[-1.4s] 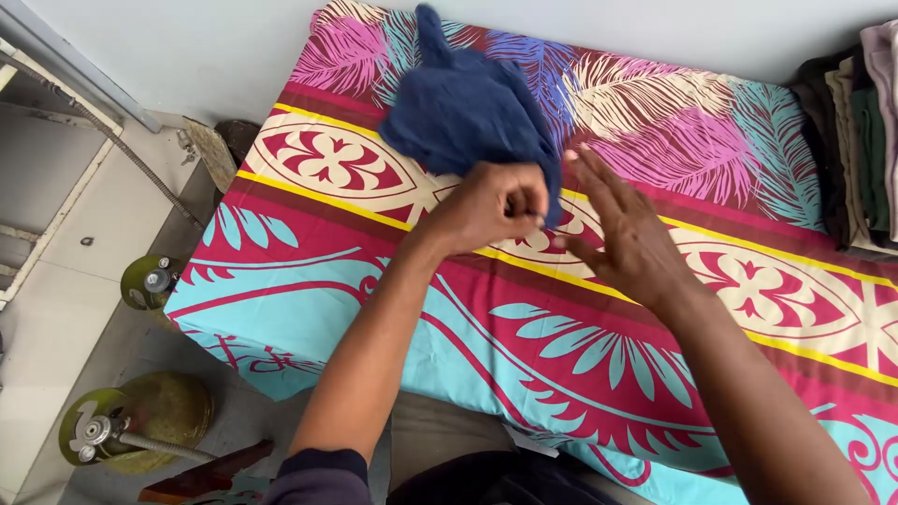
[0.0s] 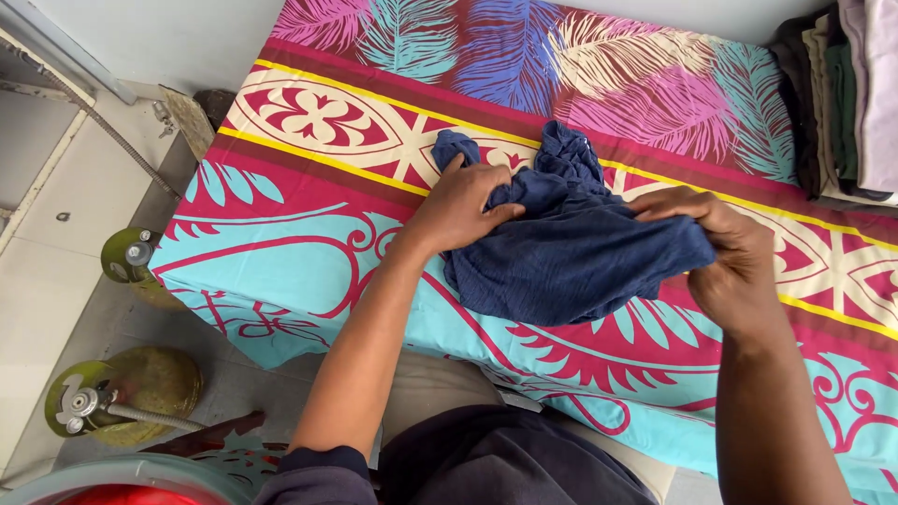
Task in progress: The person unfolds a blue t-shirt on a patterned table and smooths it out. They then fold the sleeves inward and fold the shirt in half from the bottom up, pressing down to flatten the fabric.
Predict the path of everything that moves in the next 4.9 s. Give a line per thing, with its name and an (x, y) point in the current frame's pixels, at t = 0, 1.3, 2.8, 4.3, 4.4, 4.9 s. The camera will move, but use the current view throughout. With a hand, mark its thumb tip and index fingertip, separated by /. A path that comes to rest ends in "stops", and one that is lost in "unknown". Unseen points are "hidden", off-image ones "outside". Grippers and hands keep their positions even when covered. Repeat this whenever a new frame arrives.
blue t-shirt: (568, 245) (673, 206) (587, 260) (590, 248) (594, 238) (581, 287)
left hand: (524, 206)/(502, 199) (549, 201)/(554, 149) (358, 308)/(418, 251) (554, 114)/(543, 121) (515, 73)/(503, 79) (565, 221)/(586, 175)
right hand: (663, 234)/(647, 221) (584, 194)/(577, 168) (842, 308)/(821, 282) (740, 147)/(754, 113) (760, 142)/(757, 149) (609, 244)/(594, 178)

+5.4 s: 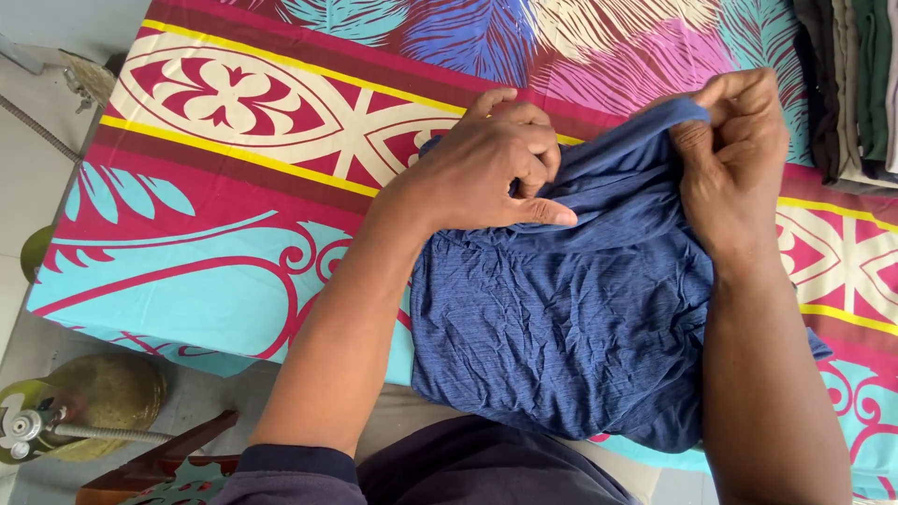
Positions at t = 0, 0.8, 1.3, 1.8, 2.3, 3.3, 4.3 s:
blue t-shirt: (575, 288) (587, 301) (586, 279) (532, 216) (571, 205) (566, 227) (589, 249)
left hand: (570, 228)/(506, 205) (530, 193)/(504, 194) (396, 239)/(315, 187) outside outside outside (447, 54)/(431, 70)
right hand: (679, 95)/(702, 104) (670, 172)/(671, 189) (749, 118)/(721, 100) unknown

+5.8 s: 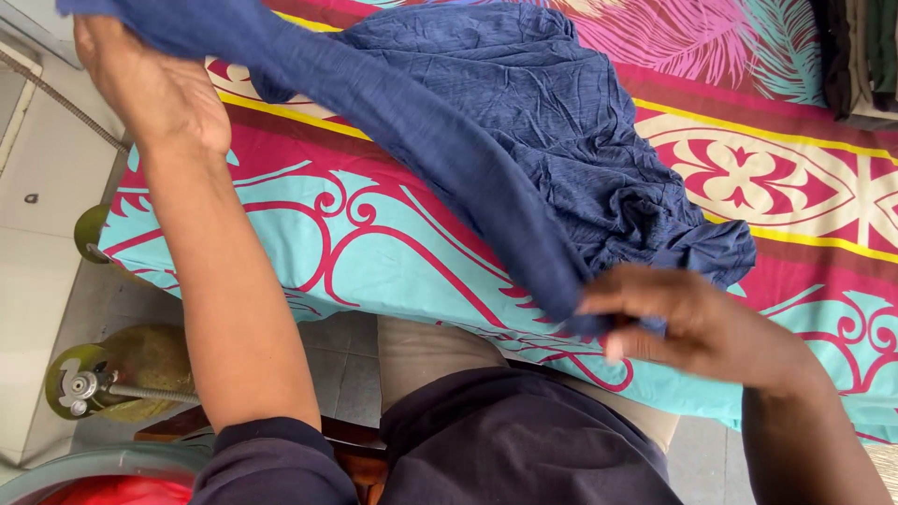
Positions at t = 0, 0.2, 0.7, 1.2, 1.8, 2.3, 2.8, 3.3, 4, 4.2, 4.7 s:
blue t-shirt: (519, 147) (449, 164) (518, 191) (525, 201) (530, 186) (527, 211) (510, 197) (533, 81) (523, 93) (546, 108) (553, 137)
left hand: outside (24, 61)/outside (128, 128)/(153, 81) (518, 61)/(521, 19) outside (540, 104)/(546, 45) unknown
right hand: (611, 350)/(573, 315) (621, 231)/(616, 180) (802, 259)/(791, 211) (605, 142)/(627, 96) (664, 118)/(659, 86) (617, 137)/(584, 106) (769, 220)/(785, 211) outside (742, 256)/(736, 254) (830, 253)/(793, 267) (730, 226)/(774, 194)

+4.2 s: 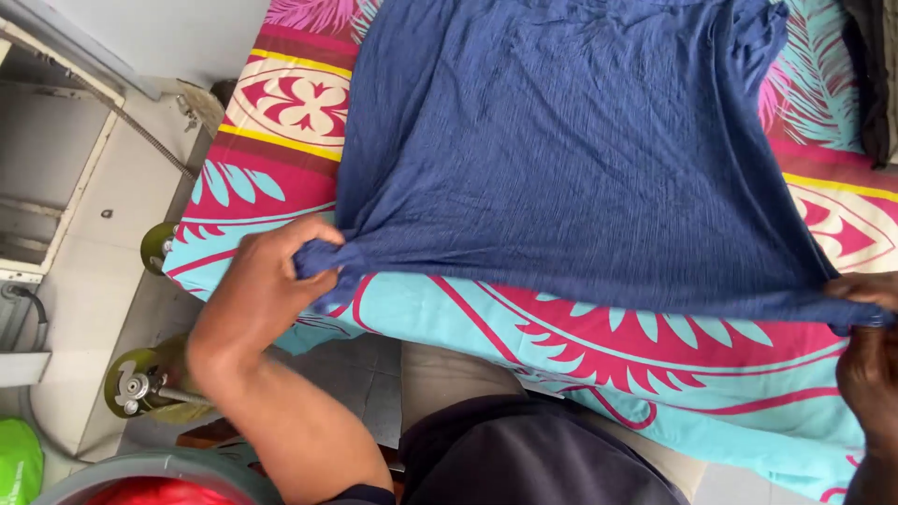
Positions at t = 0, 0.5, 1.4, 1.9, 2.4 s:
blue t-shirt: (568, 147) (576, 172) (570, 184) (573, 178) (500, 144)
left hand: (334, 272)/(343, 249) (379, 190)/(346, 175) (328, 172)/(311, 155) (410, 101)/(386, 96) (395, 88)/(381, 71)
right hand: (867, 299)/(827, 310) (759, 265)/(806, 235) (713, 382)/(713, 377) (600, 203)/(589, 174) (410, 62)/(377, 57)

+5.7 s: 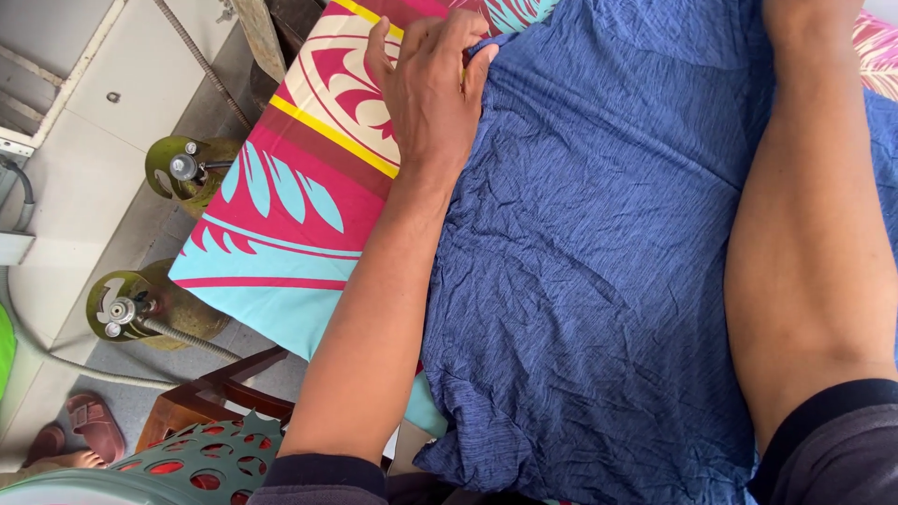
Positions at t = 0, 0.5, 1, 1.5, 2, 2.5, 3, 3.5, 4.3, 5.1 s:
blue t-shirt: (652, 260) (670, 231) (701, 290) (691, 296) (694, 291) (741, 337) (740, 373) (734, 392) (757, 413) (713, 359)
left hand: (493, 48)/(481, 40) (584, 143)/(547, 79) (575, 133)/(543, 76) (565, 126)/(525, 62) (568, 137)/(533, 49) (568, 380)/(614, 288) (522, 470)/(529, 474) (511, 492)/(485, 459) (472, 438)/(458, 423) (440, 466)/(428, 399)

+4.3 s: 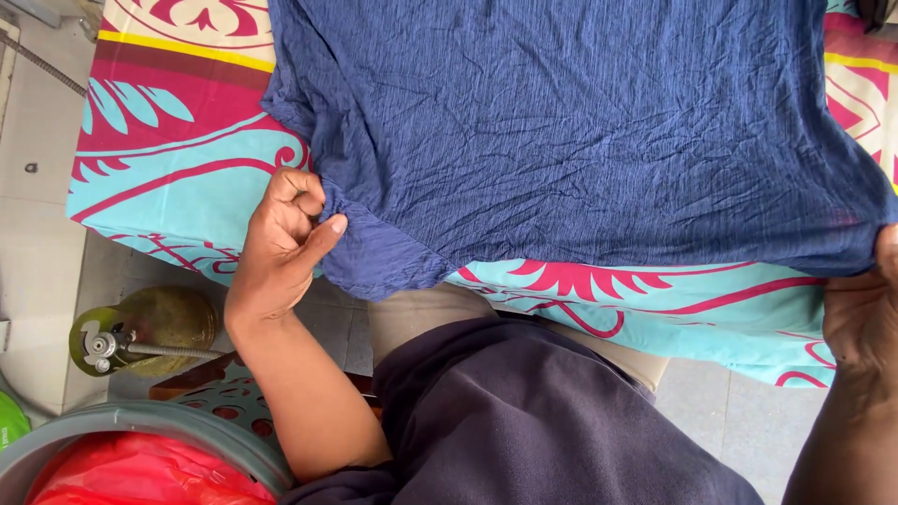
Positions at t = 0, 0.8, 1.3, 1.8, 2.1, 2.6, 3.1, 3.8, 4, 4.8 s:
blue t-shirt: (568, 105) (570, 119) (564, 110) (557, 72) (563, 49) (562, 71) (547, 88) (561, 54) (558, 36) (547, 62)
left hand: (341, 219)/(319, 206) (333, 262)/(306, 215) (518, 214)/(472, 110) (534, 173)/(493, 73) (523, 147)/(476, 43) outside outside outside outside outside
right hand: (887, 228)/(873, 195) (861, 258)/(852, 270) (654, 196)/(677, 127) (612, 175)/(624, 90) (669, 101)/(705, 20) outside outside outside outside outside

